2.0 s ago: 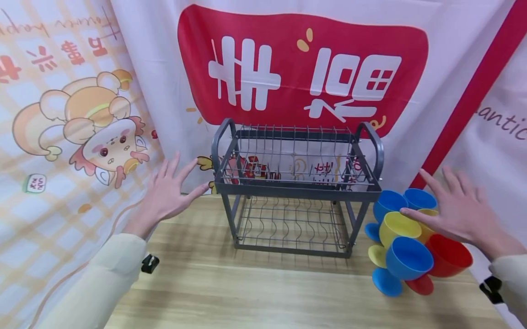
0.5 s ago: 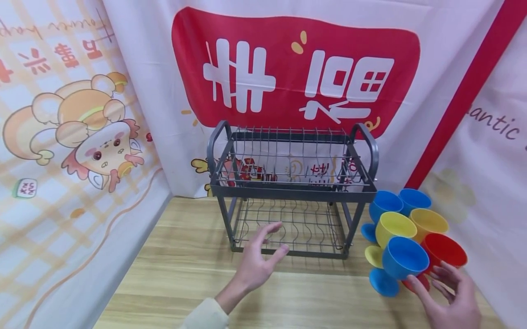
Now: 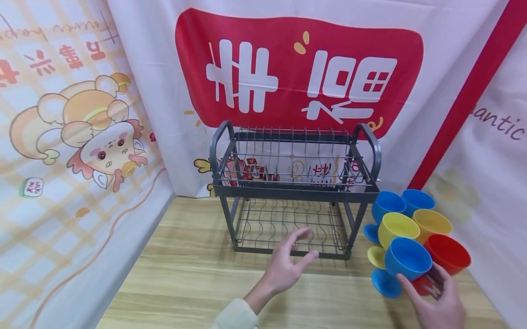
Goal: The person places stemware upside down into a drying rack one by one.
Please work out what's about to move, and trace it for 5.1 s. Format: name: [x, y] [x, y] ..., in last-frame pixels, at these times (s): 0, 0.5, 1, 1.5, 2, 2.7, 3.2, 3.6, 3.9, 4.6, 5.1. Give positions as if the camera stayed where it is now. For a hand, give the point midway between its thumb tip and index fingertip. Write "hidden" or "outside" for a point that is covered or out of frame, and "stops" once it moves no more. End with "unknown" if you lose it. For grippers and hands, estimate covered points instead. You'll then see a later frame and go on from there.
blue plastic goblet: [403, 264] [404, 264] [403, 264] [395, 261] [363, 252] [312, 245] [297, 248] [295, 253] [295, 249] [299, 237] [302, 246]
left hand: [310, 239] [331, 246] [344, 251] [339, 247] [319, 237] [290, 230] [279, 239] [278, 245] [275, 240] [279, 242] [295, 254]
right hand: [413, 266] [404, 266] [401, 264] [393, 258] [360, 250] [307, 246] [291, 251] [289, 255] [292, 250] [299, 247] [303, 248]

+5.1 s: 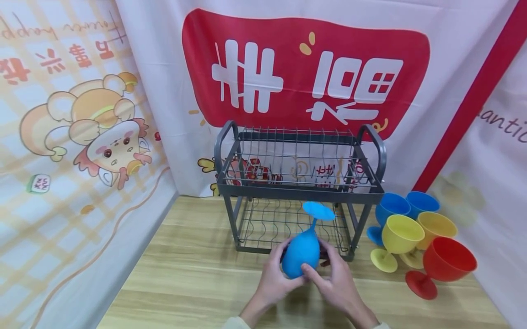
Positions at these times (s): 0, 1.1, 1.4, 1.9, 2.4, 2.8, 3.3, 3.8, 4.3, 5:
blue plastic goblet: [305, 247] [312, 251] [314, 253] [326, 254] [370, 254] [409, 235] [430, 182] [386, 143] [353, 127] [340, 142]
left hand: [298, 254] [282, 244] [221, 201] [220, 159] stops
right hand: [306, 249] [305, 249] [306, 250] [320, 251] [364, 250] [401, 234] [420, 184] [377, 145] [346, 128] [335, 144]

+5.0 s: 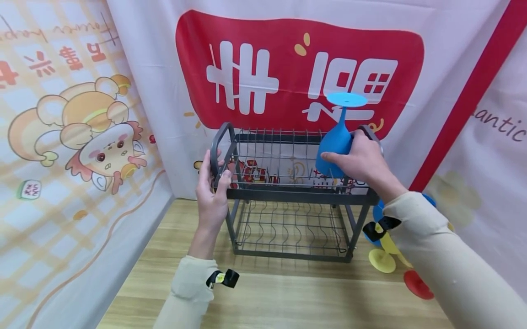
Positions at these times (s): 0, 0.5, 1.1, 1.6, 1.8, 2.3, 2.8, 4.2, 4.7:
red plastic goblet: [418, 284] [418, 284] [418, 284] [418, 284] [418, 284] [418, 284] [418, 284] [437, 263] [436, 254]
right hand: [332, 144] [334, 145] [341, 137] [369, 152] [386, 169] [424, 204] [458, 234] [442, 257] [443, 244]

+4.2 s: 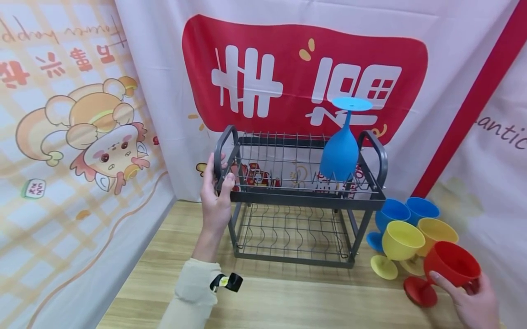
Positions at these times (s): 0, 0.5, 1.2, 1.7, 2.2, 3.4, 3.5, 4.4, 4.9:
red plastic goblet: [445, 270] [446, 260] [411, 252] [371, 252] [346, 247] [312, 251] [312, 251] [311, 252] [304, 236]
left hand: [219, 162] [220, 162] [220, 162] [219, 162] [220, 163] [215, 186] [218, 197] [292, 240] [280, 230]
right hand: [445, 264] [446, 250] [404, 243] [362, 245] [337, 240] [296, 249] [295, 250] [296, 251] [306, 247]

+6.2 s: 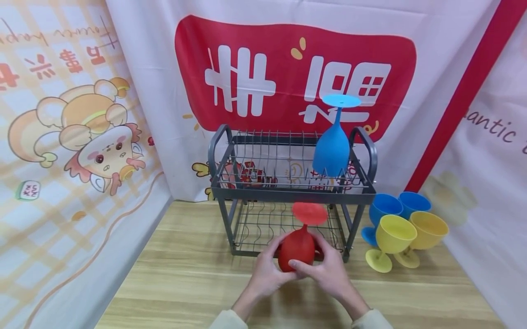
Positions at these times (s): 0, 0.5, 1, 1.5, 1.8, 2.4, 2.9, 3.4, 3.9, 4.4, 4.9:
red plastic goblet: [300, 245] [302, 247] [305, 248] [323, 250] [349, 254] [394, 231] [418, 195] [401, 159] [350, 147] [314, 134] [297, 133]
left hand: [295, 249] [246, 223] [202, 170] [215, 160] stops
right hand: [292, 244] [294, 245] [298, 246] [316, 246] [341, 248] [387, 227] [409, 194] [389, 162] [340, 147] [306, 137] [290, 136]

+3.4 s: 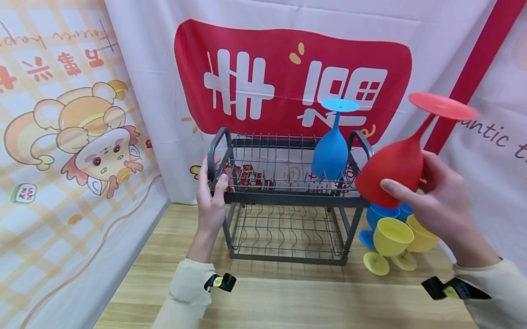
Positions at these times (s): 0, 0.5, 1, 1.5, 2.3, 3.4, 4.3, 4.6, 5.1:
red plastic goblet: [399, 163] [349, 150] [313, 138] [297, 136] [291, 149] stops
right hand: [387, 166] [339, 151] [305, 140] [289, 139] [285, 152] [289, 148] [340, 151] [368, 153] [404, 173]

